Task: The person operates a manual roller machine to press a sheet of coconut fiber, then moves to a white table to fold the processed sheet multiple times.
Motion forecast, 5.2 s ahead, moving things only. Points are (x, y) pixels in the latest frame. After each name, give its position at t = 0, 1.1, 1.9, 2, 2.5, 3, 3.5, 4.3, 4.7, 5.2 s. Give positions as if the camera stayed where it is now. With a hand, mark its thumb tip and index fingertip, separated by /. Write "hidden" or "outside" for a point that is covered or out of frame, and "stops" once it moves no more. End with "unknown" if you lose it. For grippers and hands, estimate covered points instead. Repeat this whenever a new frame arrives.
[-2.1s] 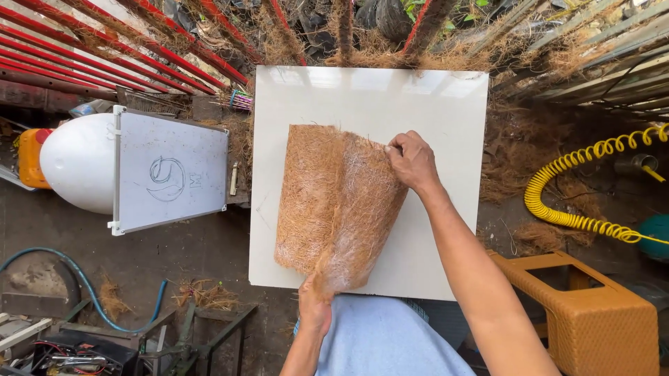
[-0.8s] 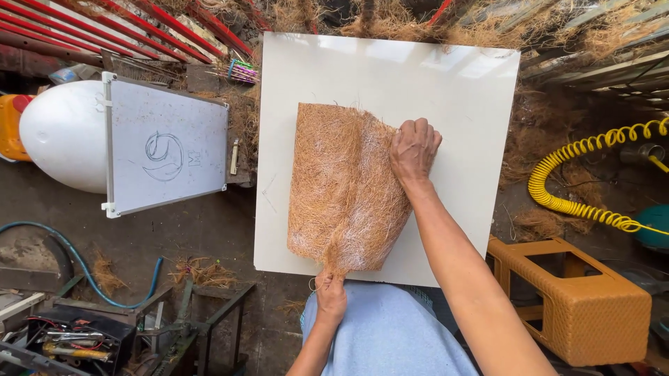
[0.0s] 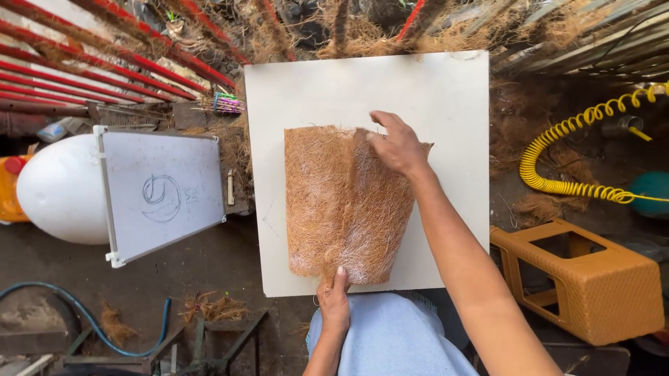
brown coconut fiber sheet: (350, 205) (349, 206) (353, 214) (351, 217) (331, 207) (326, 201) (367, 214) (373, 209) (369, 211) (363, 232)
left hand: (341, 268)/(335, 260) (331, 236)/(299, 199) (353, 220)/(330, 171) (356, 194)/(344, 147) (292, 155)/(291, 151) (264, 189)/(265, 185) (283, 210)/(296, 223) (312, 267)/(305, 237) (298, 270)/(295, 250) (294, 238)/(301, 234)
right hand: (372, 138)/(372, 114) (351, 138)/(351, 136) (359, 160)/(354, 145) (359, 165)/(353, 148) (395, 234)/(409, 228) (395, 241)/(399, 237) (440, 209)/(444, 201) (454, 210)/(457, 204) (449, 220)/(452, 215) (438, 262)/(453, 250)

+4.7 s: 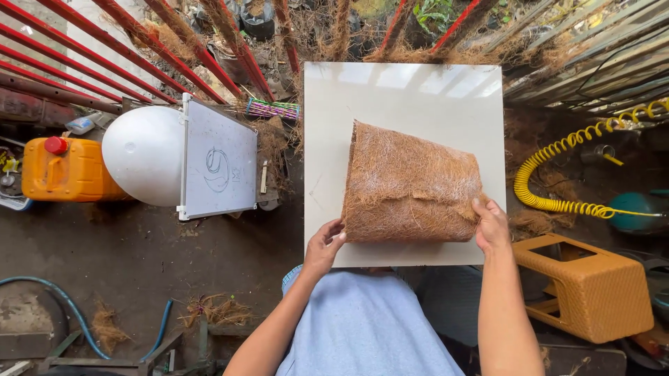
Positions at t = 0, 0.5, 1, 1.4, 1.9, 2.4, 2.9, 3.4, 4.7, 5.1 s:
left hand: (346, 235)/(341, 219) (348, 201)/(352, 199) (356, 200)/(360, 196) (353, 192)/(355, 191) (367, 189)/(368, 191) (365, 187)/(368, 195) (365, 178)/(366, 191) (359, 174)/(355, 188) stops
right hand: (476, 198)/(478, 194) (478, 220)/(490, 211) (372, 173)/(366, 168) (417, 134)/(419, 134) (379, 162)/(385, 162) (381, 159)/(381, 159) (436, 170)/(441, 161) (472, 219)/(480, 220) (465, 231)/(468, 228) (460, 230)/(467, 229)

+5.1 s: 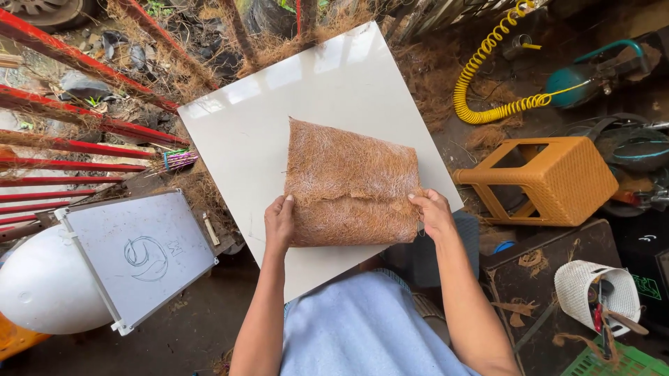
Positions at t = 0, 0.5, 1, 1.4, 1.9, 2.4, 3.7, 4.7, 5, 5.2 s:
brown coconut fiber sheet: (350, 187) (351, 185) (355, 185) (356, 214) (343, 214) (344, 215) (348, 204) stops
left hand: (290, 200)/(293, 211) (288, 204)/(289, 193) (324, 251)/(307, 247) (307, 222)/(283, 213) (337, 214)/(291, 188) (338, 219)/(304, 194) (343, 206)/(302, 191) (342, 206)/(303, 191) (325, 181)/(296, 170) (320, 159)/(309, 154)
right hand: (409, 197)/(416, 193) (409, 196)/(417, 192) (417, 204)/(416, 194) (393, 276)/(388, 268) (361, 281)/(363, 281) (386, 215)/(391, 190) (366, 192)/(366, 176) (367, 190)/(367, 162) stops

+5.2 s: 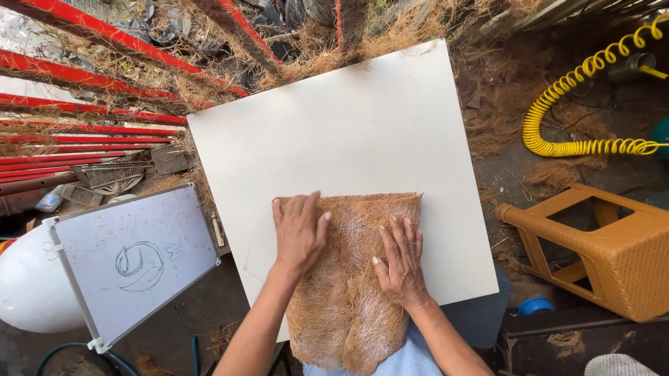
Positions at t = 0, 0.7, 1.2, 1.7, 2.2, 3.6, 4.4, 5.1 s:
brown coconut fiber sheet: (349, 278) (351, 276) (351, 275) (350, 273) (385, 245) (373, 266) (372, 259) (377, 253)
left hand: (328, 215)/(320, 201) (341, 207)/(335, 214) (348, 204)/(340, 211) (343, 202)/(335, 207) (315, 230)/(318, 235) (318, 314)/(301, 271) (319, 291)/(306, 250) (315, 270)/(313, 259)
right hand: (376, 261)/(383, 228) (381, 269)/(378, 237) (382, 265)/(380, 234) (385, 324)/(419, 283) (479, 237)/(504, 217) (447, 251)/(460, 235) (446, 242)/(462, 228) (448, 230)/(463, 221)

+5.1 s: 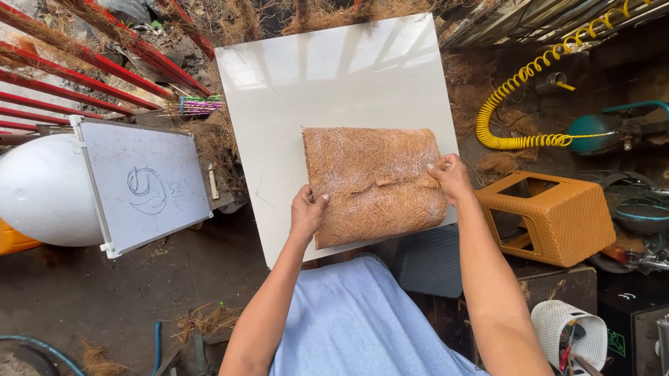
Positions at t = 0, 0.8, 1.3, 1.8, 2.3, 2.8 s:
left hand: (320, 198)/(318, 190) (326, 205)/(322, 190) (322, 236)/(311, 224) (331, 235)/(312, 235) (325, 208)/(304, 208) (322, 198)/(301, 200)
right hand: (432, 165)/(443, 159) (436, 161)/(445, 158) (439, 162)/(447, 159) (439, 177)/(449, 174) (443, 186)/(454, 186) (440, 191)/(449, 193)

